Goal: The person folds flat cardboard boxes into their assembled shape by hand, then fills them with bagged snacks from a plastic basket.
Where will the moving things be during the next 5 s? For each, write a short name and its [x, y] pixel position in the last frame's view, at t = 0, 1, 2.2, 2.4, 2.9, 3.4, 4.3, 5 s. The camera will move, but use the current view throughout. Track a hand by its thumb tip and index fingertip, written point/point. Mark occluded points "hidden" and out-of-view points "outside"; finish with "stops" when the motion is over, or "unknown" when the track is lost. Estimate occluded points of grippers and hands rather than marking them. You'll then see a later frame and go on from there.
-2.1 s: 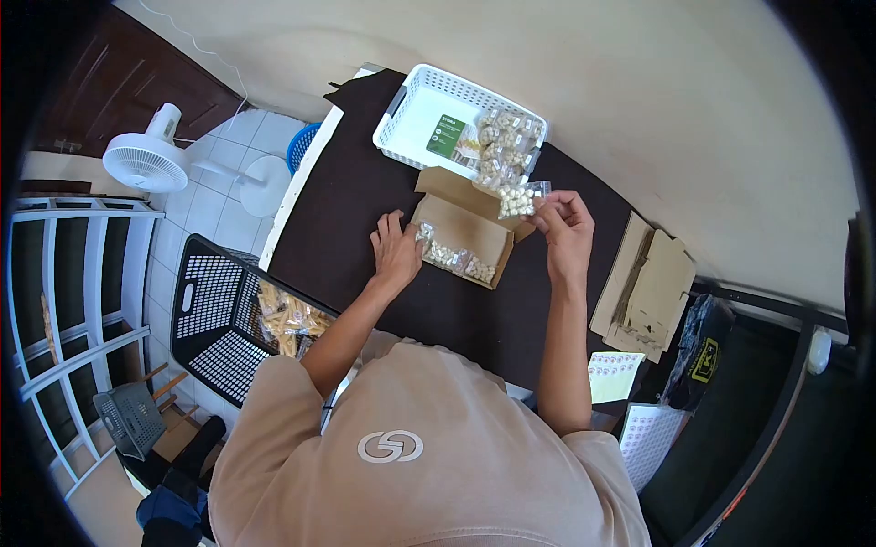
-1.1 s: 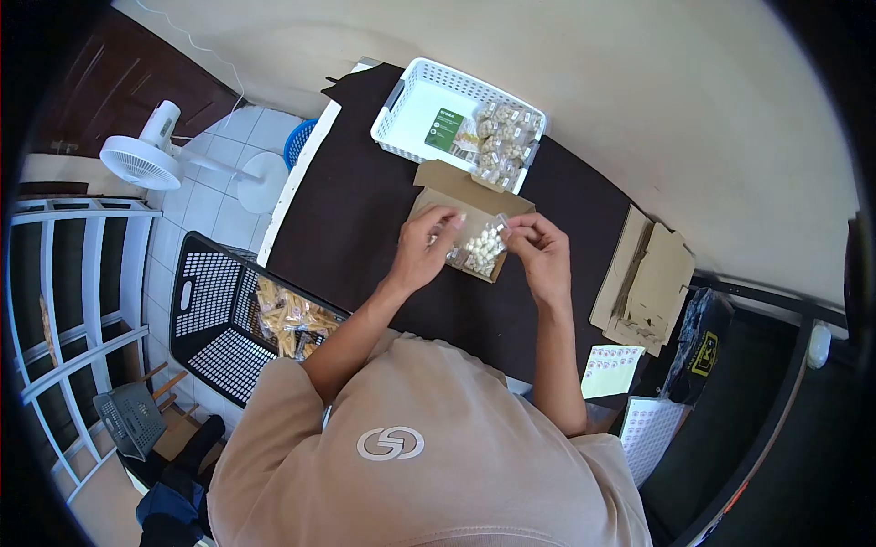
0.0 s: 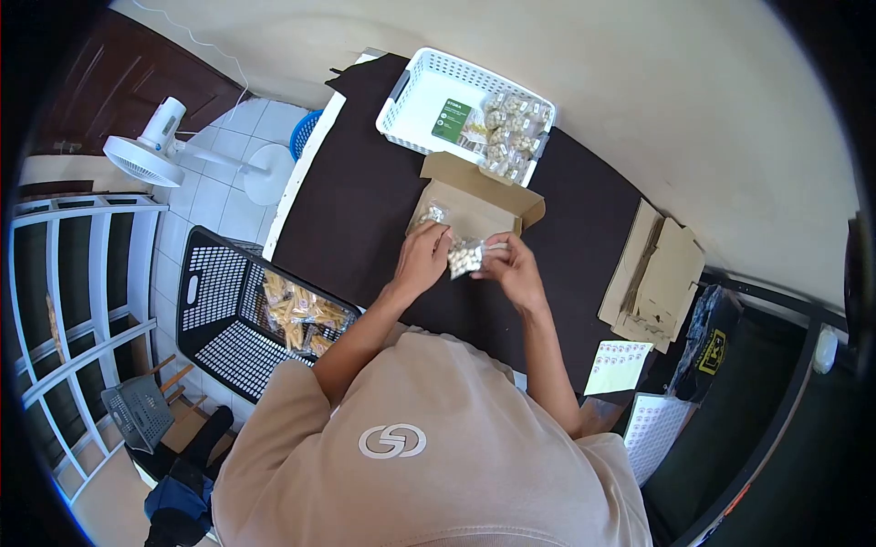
clear bag of white snacks: [465, 257] [439, 201] stops
clear bag of white snacks: hidden hidden [501, 259] [491, 286] [470, 306] [474, 227] [465, 218] [465, 218]
clear bag of white snacks: hidden hidden hidden hidden hidden hidden [517, 161] [486, 166]
left hand: [450, 234]/[450, 233] [443, 255]/[442, 229] [514, 244]/[504, 244] [506, 267]/[499, 272] [481, 281]/[479, 294] [459, 205]/[453, 208] [453, 226]/[459, 203] [422, 201]/[424, 186]
right hand: [482, 260]/[482, 248] [462, 208]/[460, 196] [517, 252]/[518, 243] [507, 274]/[508, 267] [487, 295]/[489, 294] [488, 235]/[492, 239] [523, 143]/[530, 150] [505, 171]/[504, 177]

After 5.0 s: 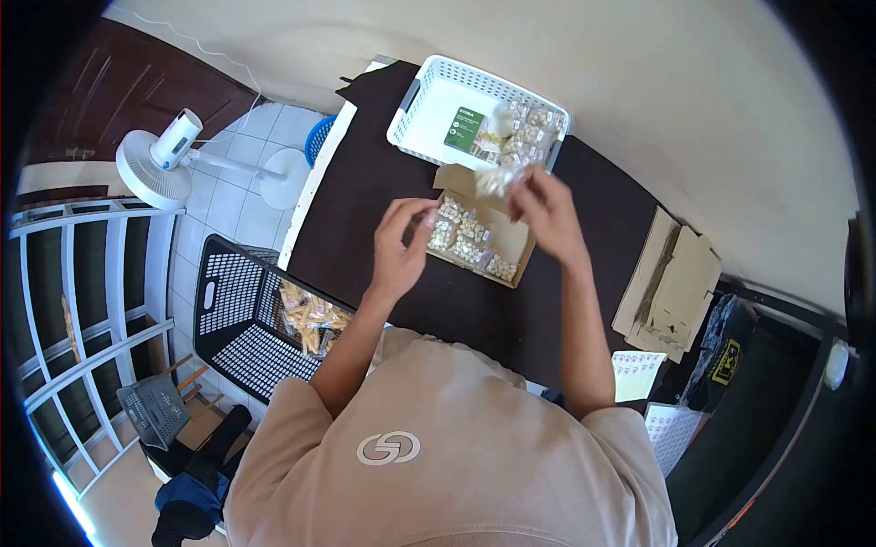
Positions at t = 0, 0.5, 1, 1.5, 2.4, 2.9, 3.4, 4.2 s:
small brown cardboard box: [482, 234] [482, 234] [482, 234] [485, 231] [483, 231] [484, 232] [482, 239] [468, 253]
clear bag of white snacks: [497, 182] [483, 292] [461, 261] [507, 241] [504, 247] [504, 247] [504, 247] hidden
left hand: [432, 218]/[434, 203] [493, 271]/[490, 275] [454, 241]/[459, 246] [443, 231]/[441, 218] [448, 197]/[439, 191] [452, 199]/[437, 185] [441, 206]/[437, 202] [428, 255]/[424, 239]
right hand: [516, 187]/[515, 192] [494, 281]/[497, 288] [492, 303]/[498, 297] [525, 253]/[524, 239] [524, 234]/[536, 227] [531, 230]/[534, 225] [530, 238]/[537, 233] [481, 294]/[498, 259]

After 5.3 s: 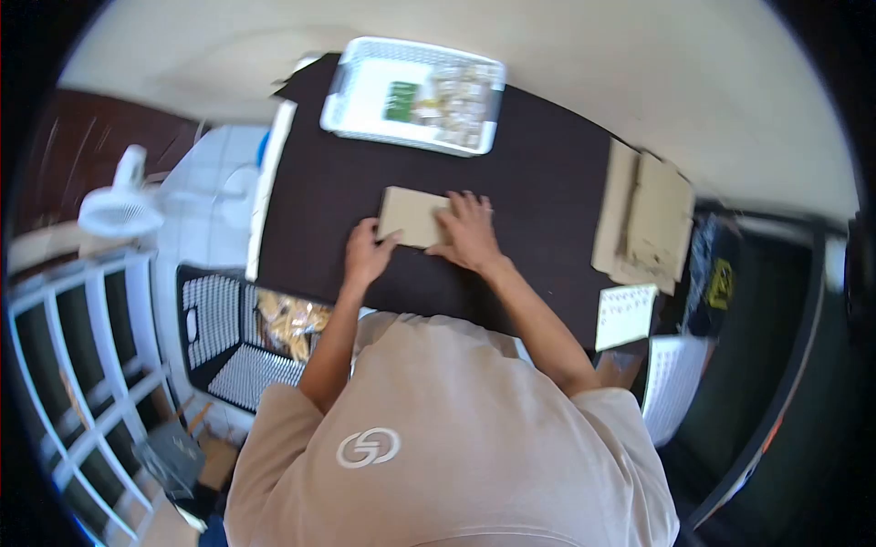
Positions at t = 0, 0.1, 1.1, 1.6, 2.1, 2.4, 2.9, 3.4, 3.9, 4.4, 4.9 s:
small brown cardboard box: [423, 219] [423, 220] [513, 253] [513, 253] [513, 253] [513, 253] [513, 253] [518, 259] stops
round white sticker: hidden hidden hidden hidden [589, 301] [527, 251] stops
left hand: [396, 235]/[378, 223] [395, 231]/[380, 223] [573, 316]/[574, 310] [581, 320]/[580, 313] [526, 296]/[525, 289] [464, 269]/[465, 261] [469, 248]/[472, 240] [494, 279]/[520, 244] [501, 279]/[524, 247] [504, 280]/[527, 247] [504, 280]/[529, 255]
right hand: [436, 253]/[439, 215] [442, 256]/[442, 215] [604, 327]/[608, 321] [609, 331]/[611, 330] [585, 299]/[588, 298] [525, 247]/[528, 249] [525, 249]/[535, 251] [549, 258]/[562, 261] [534, 255]/[538, 248] [537, 248]/[538, 246] [536, 244]/[545, 242]

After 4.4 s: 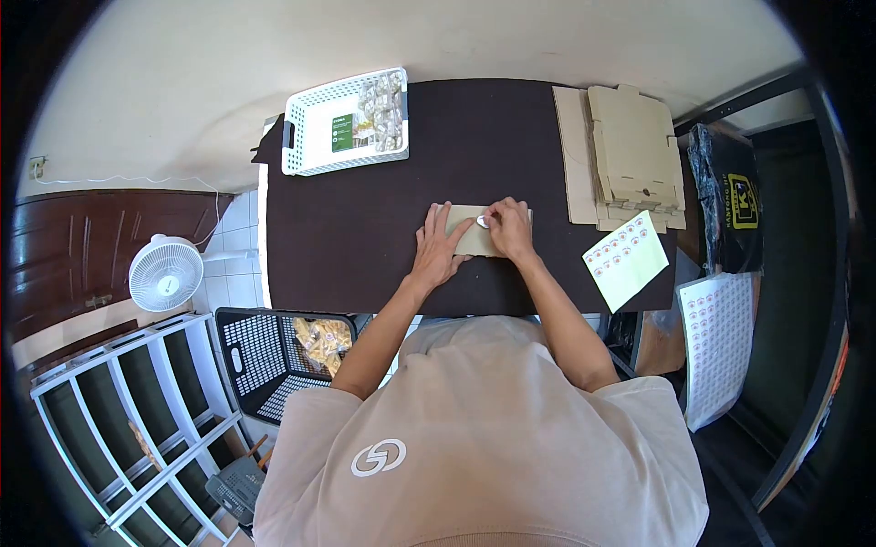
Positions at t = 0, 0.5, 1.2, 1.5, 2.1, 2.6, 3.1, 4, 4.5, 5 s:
small brown cardboard box: [480, 231] [480, 231] [482, 232] [483, 231] [484, 156] [464, 95] stops
round white sticker: [482, 222] [481, 220] [486, 223] [486, 220] [488, 140] [469, 78] stops
flat cardboard box blank: [634, 146] [634, 146] [634, 146] [634, 146] [634, 146] [634, 146] [632, 147] [635, 146] [590, 164] [480, 209]
left hand: [464, 258]/[472, 219] [465, 258]/[478, 226] [464, 260]/[482, 224] [457, 252]/[489, 223] [467, 181]/[499, 143] [456, 110]/[480, 76] [478, 118]/[491, 82] [470, 229]/[456, 199] [477, 208]/[489, 194] [475, 238]/[444, 216]
right hand: [488, 217]/[489, 215] [485, 214]/[494, 209] [496, 206]/[506, 205] [540, 204]/[544, 210] [637, 257]/[668, 246] [671, 271]/[680, 278] [678, 171]/[684, 171] [679, 173]/[681, 173] [659, 199]/[657, 187] [511, 243]/[529, 215]

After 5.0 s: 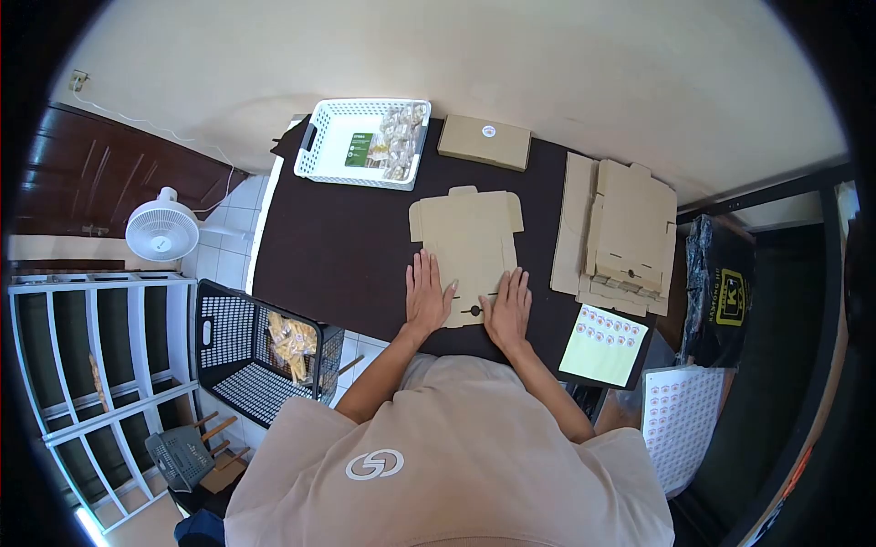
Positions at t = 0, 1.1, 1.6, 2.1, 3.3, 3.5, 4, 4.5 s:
left hand: [454, 283]/[430, 255] [470, 310]/[446, 280] [420, 268]/[418, 249] [427, 282]/[420, 255] [422, 299]/[415, 301] [421, 298]/[399, 298] [439, 309]/[430, 297] [458, 313]/[432, 304]
right hand: [487, 296]/[511, 273] [498, 302]/[516, 278] [523, 254]/[528, 241] [529, 273]/[525, 250] [525, 277]/[533, 272] [524, 279]/[537, 273] [497, 310]/[506, 287] [488, 309]/[502, 290]

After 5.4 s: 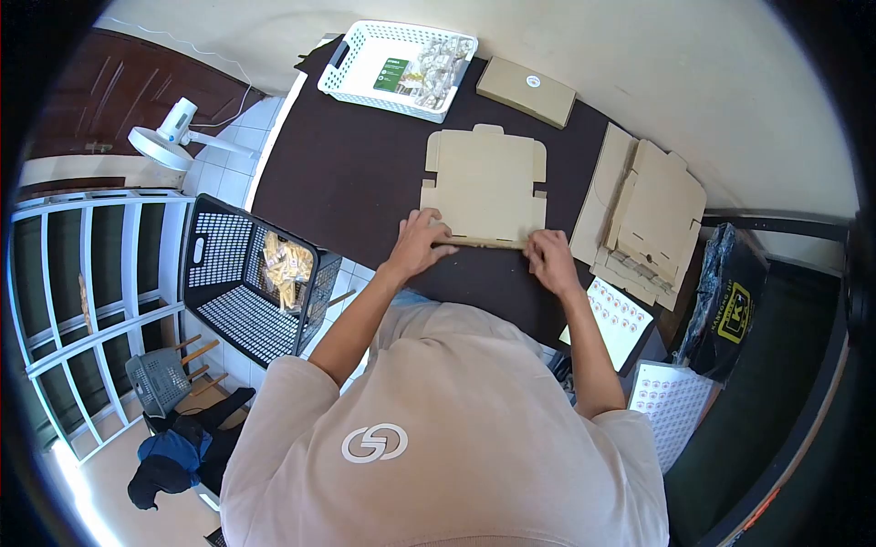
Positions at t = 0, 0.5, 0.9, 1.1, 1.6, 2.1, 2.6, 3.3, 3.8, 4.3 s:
flat cardboard box blank: [485, 193] [483, 187] [483, 187] [484, 187] [484, 191] [487, 207] [479, 230] [488, 230] [479, 230] [487, 229]
left hand: [450, 256]/[447, 230] [478, 242]/[455, 201] [469, 240]/[456, 205] [450, 235]/[445, 202] [442, 183]/[425, 172] [450, 193]/[445, 179] [450, 262]/[448, 209] [451, 262]/[449, 212] [454, 262]/[453, 210] [455, 260]/[444, 206]
right hand: [529, 253]/[534, 248] [498, 239]/[534, 213] [516, 239]/[536, 224] [533, 235]/[536, 227] [533, 197]/[546, 184] [564, 169]/[537, 178] [476, 214]/[505, 196] [434, 223]/[456, 199] [480, 217]/[513, 195] [400, 223]/[427, 198]

